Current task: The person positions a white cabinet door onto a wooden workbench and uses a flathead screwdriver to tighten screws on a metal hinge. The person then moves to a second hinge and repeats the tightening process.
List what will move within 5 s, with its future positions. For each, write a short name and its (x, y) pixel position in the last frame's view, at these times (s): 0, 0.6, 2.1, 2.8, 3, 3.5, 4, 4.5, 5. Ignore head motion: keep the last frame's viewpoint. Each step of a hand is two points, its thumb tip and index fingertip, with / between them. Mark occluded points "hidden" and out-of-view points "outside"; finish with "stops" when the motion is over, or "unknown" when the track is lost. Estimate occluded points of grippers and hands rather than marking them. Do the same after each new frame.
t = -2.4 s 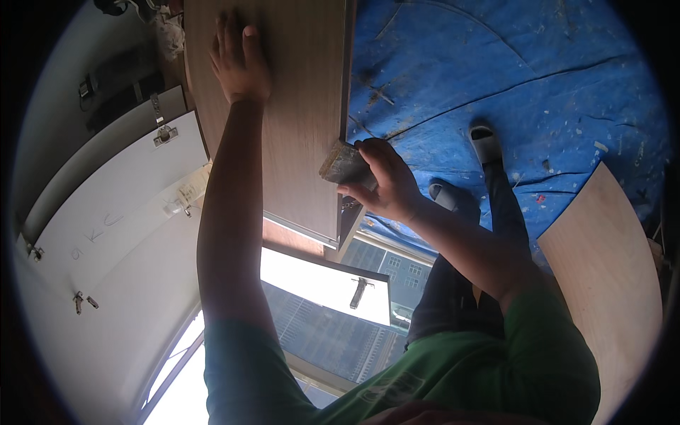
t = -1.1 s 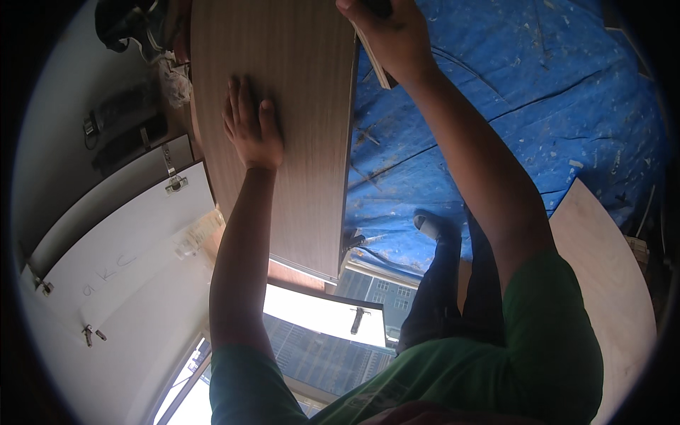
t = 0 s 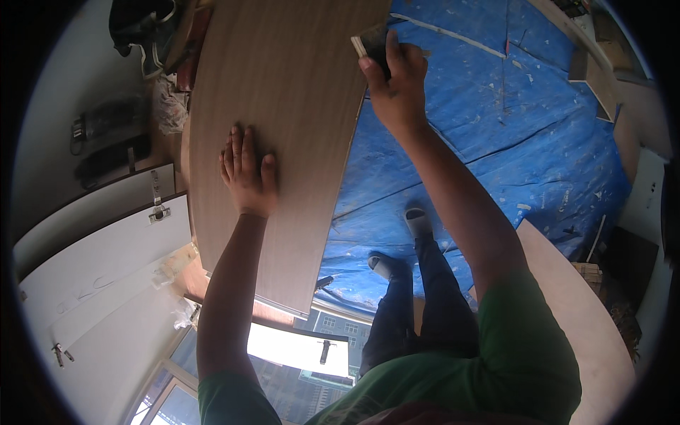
wood-grain and white cabinet door: (276, 127) (294, 129) (263, 142) (241, 121) (259, 148) (272, 151) stops
wooden sanding block: (376, 51) (409, 24) (468, 243) (492, 295) (493, 297) (501, 327) (530, 316) (581, 269) hidden
left hand: (269, 158)/(247, 130) (280, 153)/(256, 125) (333, 183)/(323, 142) (362, 65)/(356, 28) (327, 186)/(333, 150) (339, 328)/(318, 308) (388, 396)/(391, 377) (432, 333)/(429, 324) (479, 248)/(462, 249)
right hand: (362, 64)/(389, 33) (395, 12)/outside (456, 249)/(471, 225) (488, 281)/(492, 273) (490, 281)/(496, 271) (493, 301)/(501, 293) (516, 291)/(525, 284) (571, 238)/(570, 242) (579, 225)/(577, 232)

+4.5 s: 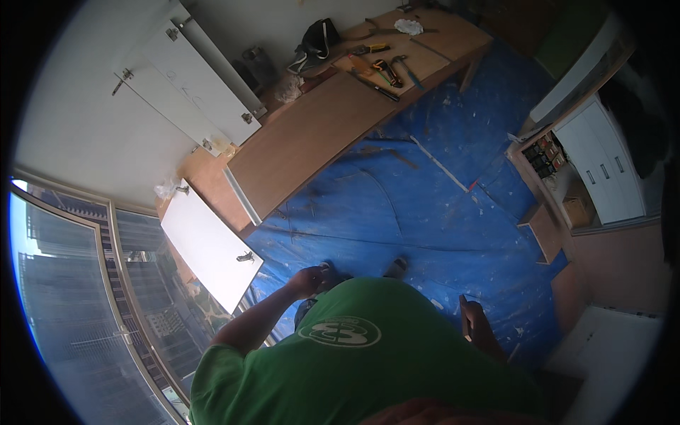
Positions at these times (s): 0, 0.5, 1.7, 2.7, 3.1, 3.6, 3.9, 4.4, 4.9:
wooden sanding block: (465, 318) hidden (482, 112) (419, 57) (426, 56) stops
left hand: (323, 282)/(324, 279) (374, 215)/(367, 228) (367, 187)/(364, 195) (428, 187)/(426, 192) (410, 101)/(416, 104) (288, 203)/(290, 214) (292, 196)/(298, 200) (332, 180)/(337, 187) (275, 222)/(284, 224)
right hand: (460, 296)/(462, 308) (473, 296)/(472, 307) (469, 118)/(472, 121) (416, 64)/(414, 56) (454, 108)/(462, 110) (466, 122)/(474, 123) (464, 130)/(471, 131) (464, 136)/(469, 137) (463, 146)/(466, 146)

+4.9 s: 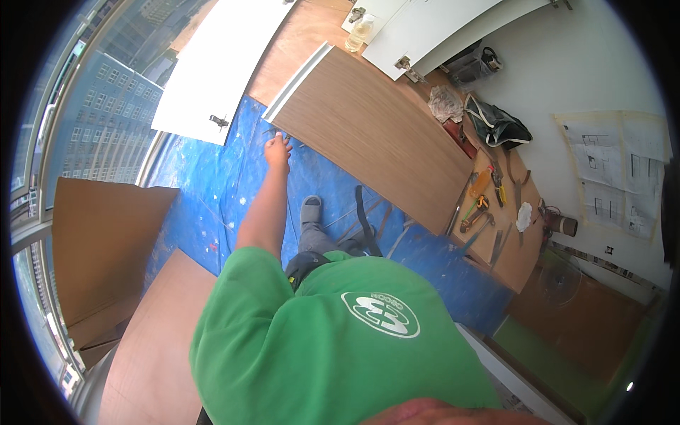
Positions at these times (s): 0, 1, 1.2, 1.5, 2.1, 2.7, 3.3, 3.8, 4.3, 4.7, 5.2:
wood-grain and white cabinet door: (375, 136) (387, 155) (405, 166) (445, 161) (447, 123) (435, 117) (427, 116) stops
left hand: (281, 130)/(282, 139) (327, 159)/(323, 163) (340, 169)/(334, 171) (364, 133)/(353, 140) (398, 63)/(373, 82) (402, 59)/(381, 79) (407, 60)/(383, 79) (406, 59)/(384, 79) stops
right hand: (412, 308)/(412, 309) (435, 279)/(438, 277) (469, 257)/(475, 253) (519, 217)/(523, 210) (518, 162)/(521, 151) stops

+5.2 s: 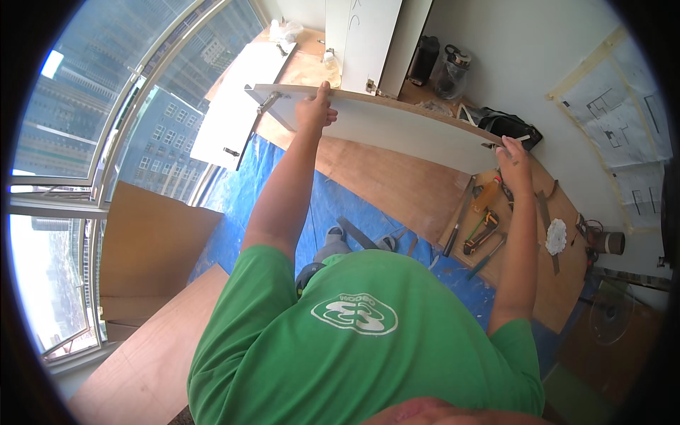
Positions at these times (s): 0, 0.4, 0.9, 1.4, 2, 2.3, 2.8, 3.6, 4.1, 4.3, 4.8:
wood-grain and white cabinet door: (385, 125) (383, 126) (383, 127) (387, 130) (375, 131) (381, 133) (380, 132) (337, 122) (325, 122) (347, 123) (354, 22)
left hand: (328, 82)/(327, 103) (327, 83)/(326, 104) (327, 84)/(326, 106) (326, 87)/(315, 102) (277, 98)/(272, 111) (281, 102)/(277, 114) (283, 103)/(282, 115) (295, 119)/(295, 124) (296, 133)/(298, 129) (277, 145)/(283, 140) (299, 130)/(304, 126)
right hand: (498, 148)/(503, 137) (494, 149)/(502, 137) (489, 154)/(504, 138) (486, 154)/(502, 138) (491, 155)/(503, 139) (492, 156)/(504, 140) (493, 159)/(506, 144) (359, 131)/(363, 111) (368, 136)/(365, 122) (377, 126)/(375, 114) (408, 35)/(419, 11)

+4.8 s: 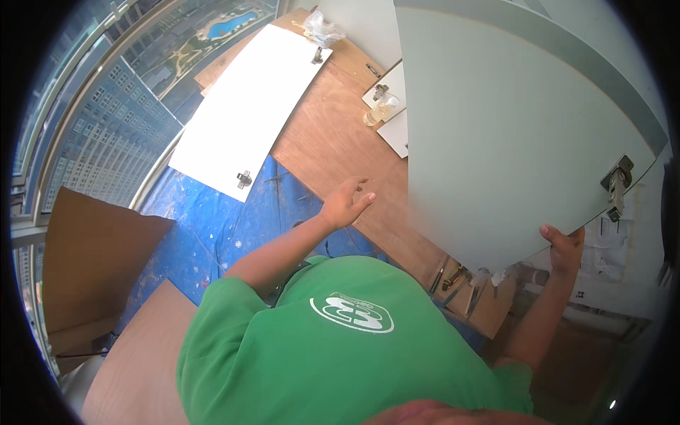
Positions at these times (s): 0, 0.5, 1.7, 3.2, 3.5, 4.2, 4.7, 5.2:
wood-grain and white cabinet door: (499, 149) (525, 219) (410, 231) (402, 214) (399, 217) (395, 216) (398, 227) (401, 226)
left hand: (373, 197)/(365, 184) (441, 166)/(425, 169) (371, 150)/(345, 139) (363, 155)/(356, 146) (350, 161)/(355, 147) (320, 241)/(351, 225) (339, 239)/(366, 238) (344, 229)/(371, 234)
right hand: (548, 228)/(556, 207) (573, 293)/(578, 280) (373, 274)/(359, 269) (389, 274)/(371, 265) (383, 269)/(361, 263) (366, 261)/(348, 266) (348, 336)/(342, 343) (345, 350)/(338, 355)

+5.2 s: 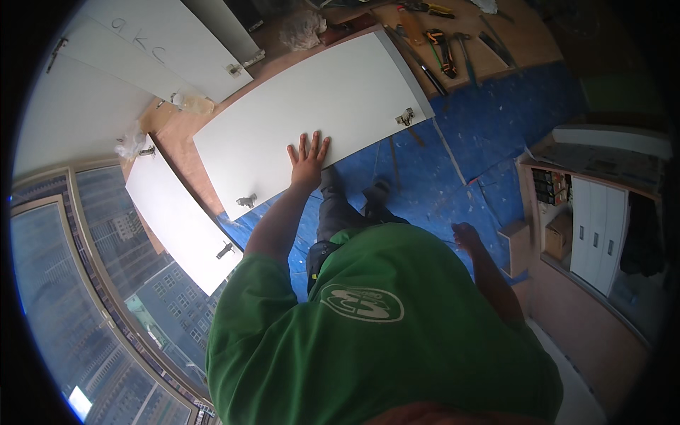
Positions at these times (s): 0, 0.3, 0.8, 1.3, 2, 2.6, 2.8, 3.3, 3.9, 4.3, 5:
wood-grain and white cabinet door: (308, 119) (313, 115) (350, 117) stops
left hand: (310, 167)/(327, 138) (322, 163)/(330, 131) (353, 177)/(341, 140) (392, 252)/(400, 217) outside/(574, 420) unknown
right hand: (451, 224)/(453, 233) (454, 214)/(454, 223) (455, 222)/(455, 231) (445, 206)/(448, 217) (446, 222)/(446, 232) (449, 223)/(447, 237) (455, 208)/(451, 225) (446, 215)/(443, 231) (438, 206)/(437, 210) (446, 231)/(447, 242) (450, 211)/(451, 215)

